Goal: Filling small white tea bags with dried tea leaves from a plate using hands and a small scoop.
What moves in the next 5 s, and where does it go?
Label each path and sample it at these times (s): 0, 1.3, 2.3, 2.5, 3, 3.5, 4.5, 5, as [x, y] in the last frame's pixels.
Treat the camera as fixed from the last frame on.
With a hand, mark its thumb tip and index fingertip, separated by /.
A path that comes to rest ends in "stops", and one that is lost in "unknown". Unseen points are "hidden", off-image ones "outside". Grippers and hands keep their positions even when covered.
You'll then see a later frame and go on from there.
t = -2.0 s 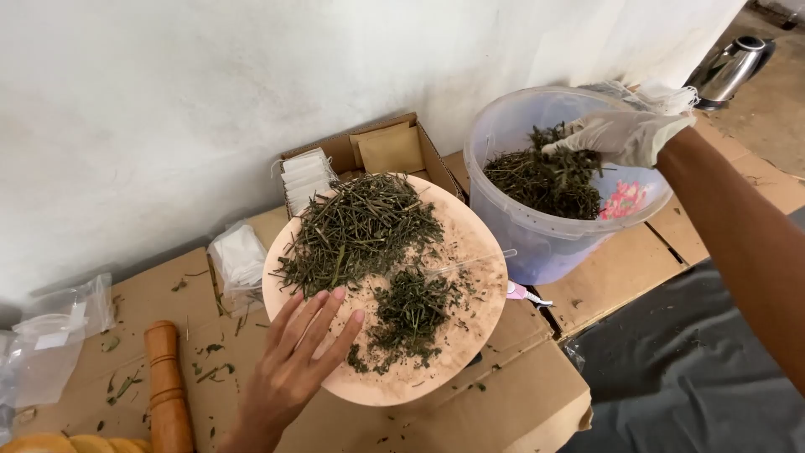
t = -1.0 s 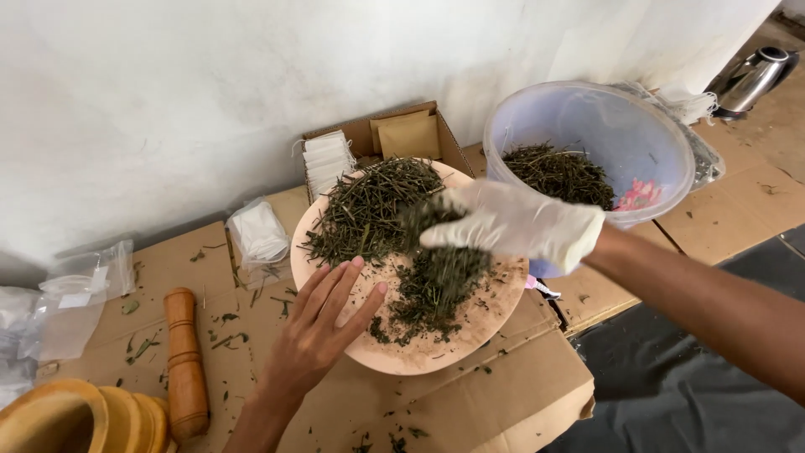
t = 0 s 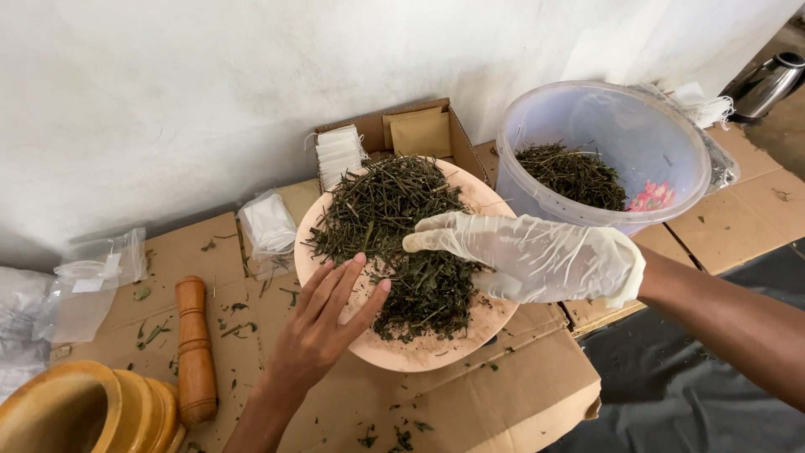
left hand: [349, 290]/[387, 285] [344, 294]/[383, 289] [345, 306]/[374, 289] stops
right hand: [481, 272]/[411, 248] [556, 162]/[578, 177] unknown

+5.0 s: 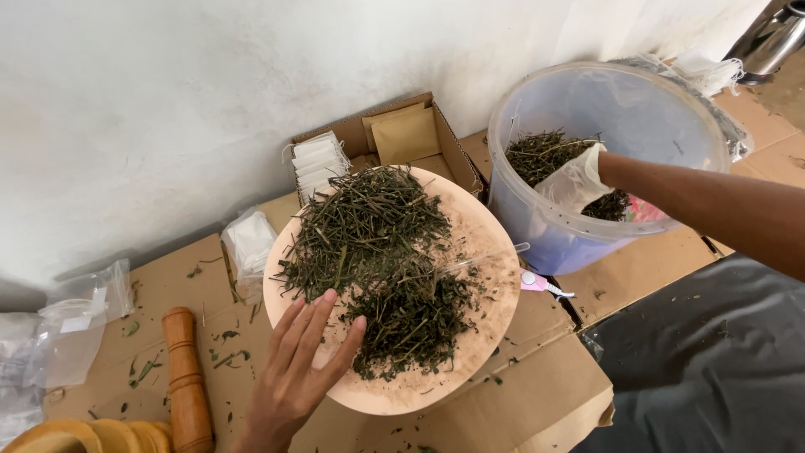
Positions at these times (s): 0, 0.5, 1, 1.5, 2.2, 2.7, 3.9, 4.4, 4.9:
handful of dried tea leaves: hidden hidden [614, 149] [510, 202] [450, 281] hidden hidden hidden hidden

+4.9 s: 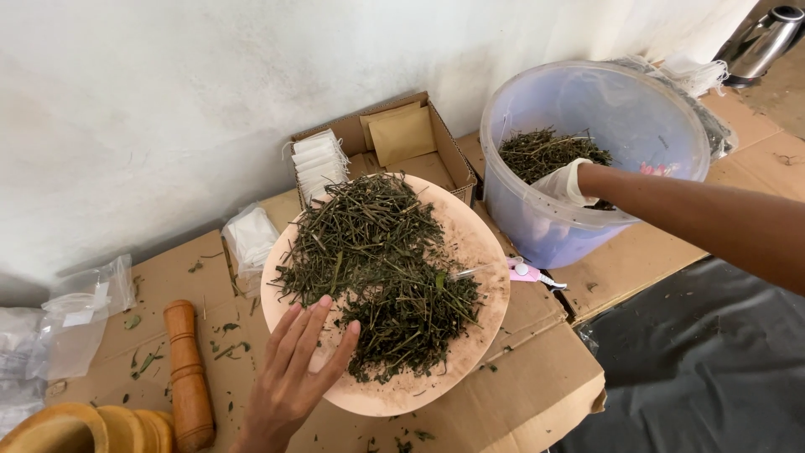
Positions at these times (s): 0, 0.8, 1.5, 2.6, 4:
round peach plate: [385, 294] [393, 293] [390, 302] [354, 397] [347, 388]
handful of dried tea leaves: hidden [565, 134] [443, 290] hidden hidden
left hand: [331, 341]/[356, 326] [336, 337]/[365, 326] [336, 342]/[364, 334] [293, 437]/[315, 429] [268, 385]/[252, 345]
right hand: [562, 194]/[559, 203] [555, 125]/[549, 139] [441, 291]/[425, 276] [422, 305]/[417, 288] [417, 303]/[412, 280]

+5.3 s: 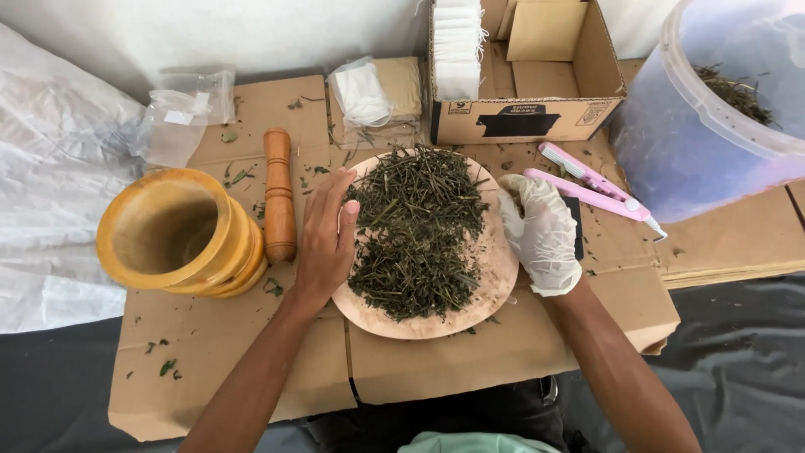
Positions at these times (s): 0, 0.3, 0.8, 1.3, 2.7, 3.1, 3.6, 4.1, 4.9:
clear plastic spoon: [501, 294] [489, 287] [473, 278] [474, 275] [511, 294] [471, 277] [467, 246] [468, 253] [408, 165]
left hand: [350, 205]/[355, 174] [353, 206]/[361, 178] [351, 206]/[357, 179] [356, 208]/[364, 187] [353, 216]/[374, 199] [355, 215]/[375, 199] [360, 216]/[371, 198] [360, 216]/[369, 198] [348, 212]/[365, 194]
right hand: [500, 198]/[501, 182] [468, 264]/[474, 253] [476, 292]/[483, 282] [484, 288]/[490, 279] [458, 229]/[464, 227] [475, 290]/[483, 280] [502, 275]/[513, 272] [507, 269]/[510, 256] [436, 171]/[429, 156]

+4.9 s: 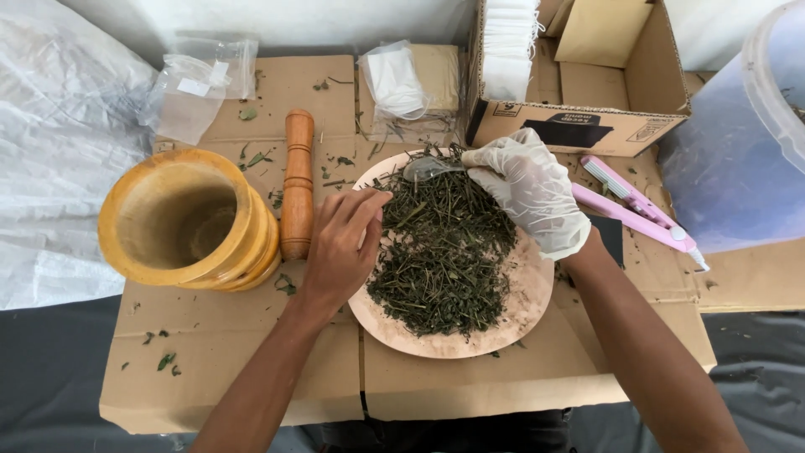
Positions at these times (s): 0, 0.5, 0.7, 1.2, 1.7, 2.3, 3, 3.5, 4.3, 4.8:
left hand: [374, 214]/[395, 197] [383, 207]/[407, 193] [404, 195]/[431, 181] [420, 224]/[440, 212] [461, 261]/[469, 252] [446, 248]/[452, 251] [436, 224]/[445, 220] [422, 235]/[424, 235] [421, 239]/[419, 244] [420, 233]/[414, 241]
right hand: [471, 176]/[465, 160] [494, 265]/[487, 240] [490, 277]/[486, 248] [485, 261]/[489, 249] [482, 263]/[479, 251] [491, 253]/[485, 240] [466, 255]/[458, 237] [486, 225]/[477, 214] [461, 251]/[460, 248] [456, 247]/[455, 238]

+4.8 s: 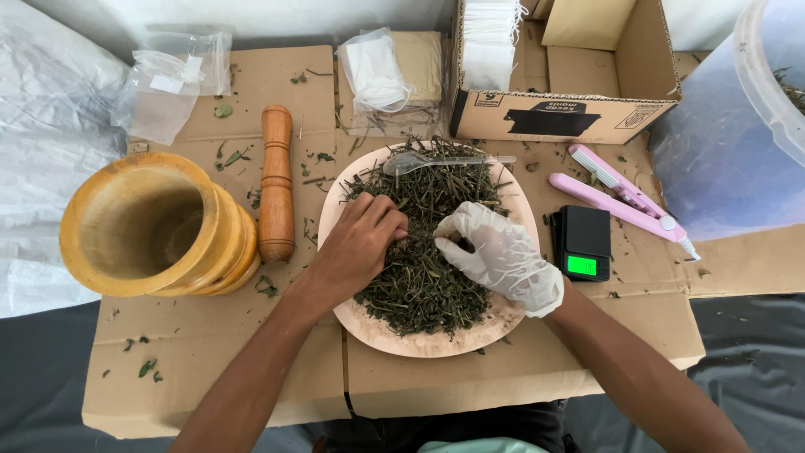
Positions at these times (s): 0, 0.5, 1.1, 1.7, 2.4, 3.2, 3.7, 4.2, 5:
left hand: [403, 228]/[398, 236] [390, 209]/[388, 211] [401, 227]/[398, 229] [397, 219]/[393, 223] [399, 243]/[400, 248] [422, 243]/[430, 234] [396, 251]/[381, 257] [387, 254]/[380, 265] [425, 249]/[428, 254]
right hand: [441, 241]/[440, 232] [470, 198]/[468, 192] [453, 234]/[425, 224] [459, 236]/[430, 226] [458, 228]/[438, 209] [438, 251]/[430, 232] [479, 196]/[485, 156] [473, 207]/[467, 177] [434, 263]/[426, 240]

